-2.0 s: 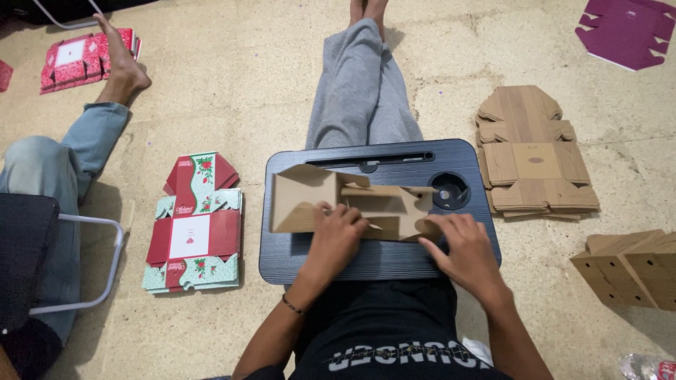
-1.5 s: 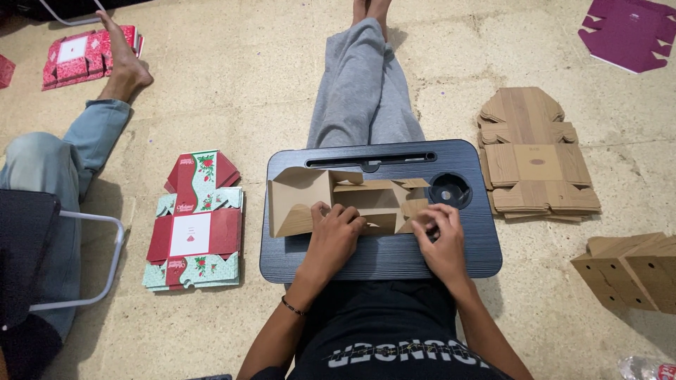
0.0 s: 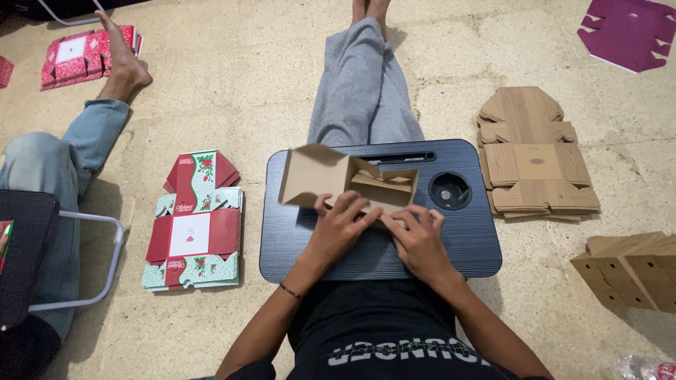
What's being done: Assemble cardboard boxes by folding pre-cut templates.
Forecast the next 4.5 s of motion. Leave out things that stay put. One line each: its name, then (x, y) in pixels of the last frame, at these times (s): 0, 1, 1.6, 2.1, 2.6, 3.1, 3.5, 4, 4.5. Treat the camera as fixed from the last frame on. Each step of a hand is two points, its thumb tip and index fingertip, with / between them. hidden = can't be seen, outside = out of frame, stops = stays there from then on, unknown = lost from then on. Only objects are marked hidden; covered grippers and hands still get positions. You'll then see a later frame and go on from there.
wood-grain cardboard box: (368, 188) (381, 192) (378, 195) (385, 205) (389, 211) (388, 201) (391, 201) (392, 198) (386, 193)
left hand: (365, 214)/(380, 209) (375, 240)/(360, 215) (357, 257)/(360, 255) (349, 242)/(352, 241) (354, 239)/(357, 238) (359, 240)/(361, 239) (368, 235)/(375, 233) (368, 233)/(380, 223) (377, 241)/(394, 237)
right hand: (393, 231)/(382, 219) (372, 263)/(372, 217) (377, 247)/(374, 231) (368, 230)/(370, 235) (369, 226)/(370, 237) (389, 232)/(383, 238) (388, 229)/(377, 233) (409, 233)/(400, 227) (402, 222)/(398, 220)

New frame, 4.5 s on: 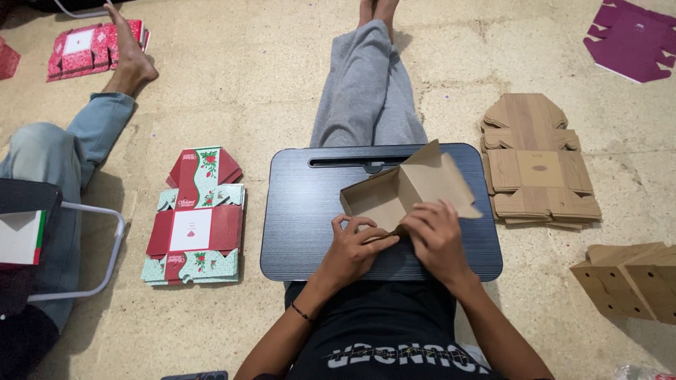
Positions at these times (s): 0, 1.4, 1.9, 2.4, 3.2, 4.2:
wood-grain cardboard box: (391, 196) (387, 169) (385, 200) (386, 203) (385, 199) (462, 182)
left hand: (381, 244)/(397, 240) (346, 134)/(342, 115) (353, 199)/(352, 200) (353, 215)/(347, 217) (356, 212)/(359, 185) (377, 205)/(380, 186)
right hand: (405, 225)/(402, 223) (436, 145)/(436, 138) (426, 197)/(423, 194) (406, 216)/(420, 205) (417, 211)/(411, 185) (467, 228)/(490, 167)

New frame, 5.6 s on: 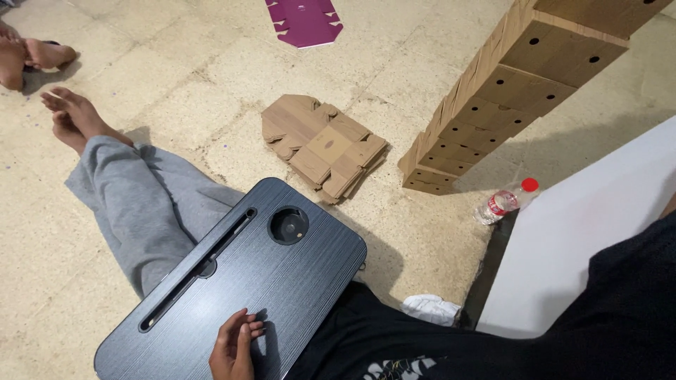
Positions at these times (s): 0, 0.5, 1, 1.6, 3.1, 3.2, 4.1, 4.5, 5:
flat wood-grain cardboard template: (325, 142) (325, 142) (325, 142) (325, 142) (313, 155) (313, 155) (311, 156) (309, 159) (299, 139)
left hand: (244, 325)/(245, 310) (241, 327)/(243, 310) (229, 331)/(230, 313) (227, 342)/(227, 324) (226, 356)/(230, 340) stops

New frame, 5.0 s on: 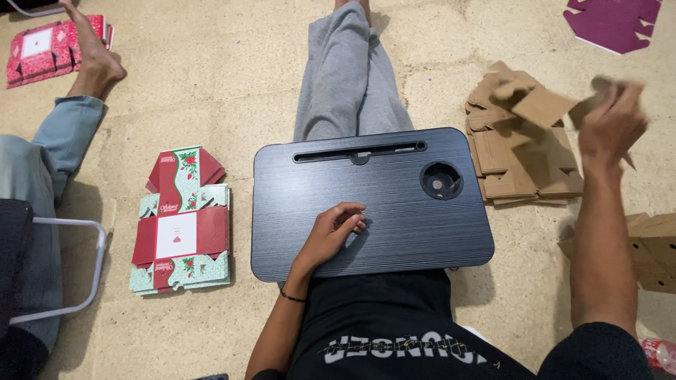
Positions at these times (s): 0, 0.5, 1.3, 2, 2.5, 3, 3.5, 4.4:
flat wood-grain cardboard template: (549, 109) (448, 123) (367, 186) (326, 189) (336, 155) (348, 155) stops
left hand: (358, 216)/(365, 209) (317, 203)/(292, 173) (294, 218)/(291, 220) (312, 240)/(304, 228) (342, 244)/(321, 252) (346, 245)/(341, 248) (352, 249)/(336, 235) (356, 244)/(338, 227)
right hand: (612, 85)/(610, 86) (545, 14)/(580, 27) (557, 326)/(586, 298) (384, 301)/(360, 266) (361, 244)/(358, 240) (359, 248)/(359, 246) (358, 250)/(363, 237) (360, 247)/(367, 228)

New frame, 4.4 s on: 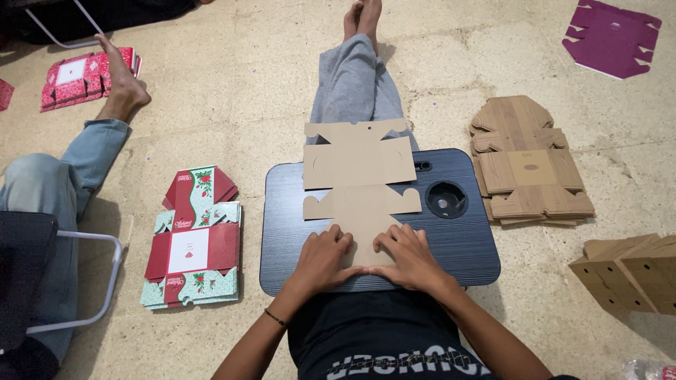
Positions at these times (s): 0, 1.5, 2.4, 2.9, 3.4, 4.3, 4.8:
flat wood-grain cardboard template: (360, 190) (357, 189) (358, 190) (353, 192) (361, 225) stops
left hand: (366, 269)/(348, 252) (359, 271)/(345, 252) (358, 272)/(346, 254) (357, 274)/(359, 266) (362, 249)/(354, 247) (376, 284)/(355, 225) (371, 285)/(354, 226)
right hand: (369, 271)/(376, 253) (375, 274)/(376, 259) (370, 273)/(373, 259) (364, 272)/(366, 271) (371, 252)/(372, 249) (379, 280)/(378, 228) (371, 285)/(375, 224)

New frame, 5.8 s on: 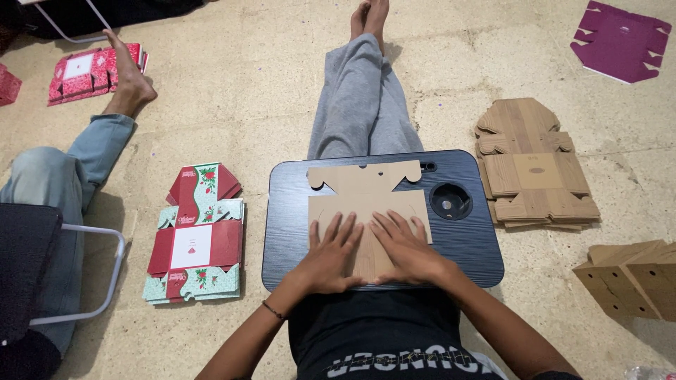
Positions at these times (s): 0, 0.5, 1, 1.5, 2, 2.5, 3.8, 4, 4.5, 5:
flat wood-grain cardboard template: (368, 222) (366, 222) (367, 222) (366, 223) (367, 224) (366, 224) (367, 224) (365, 224) (357, 216) (336, 205)
left hand: (367, 284)/(361, 224) (360, 283)/(356, 225) (351, 284)/(345, 228) (357, 284)/(352, 227) (365, 286)/(365, 228) (366, 284)/(358, 228) (353, 286)/(345, 229) (368, 286)/(363, 228) (337, 253)/(285, 229) (315, 223)/(304, 209)
right hand: (377, 287)/(370, 224) (389, 284)/(375, 223) (402, 283)/(388, 226) (391, 286)/(382, 226) (376, 285)/(363, 229) (380, 285)/(369, 229) (384, 285)/(384, 229) (371, 287)/(365, 228) (356, 213)/(354, 223) (346, 186)/(339, 199)

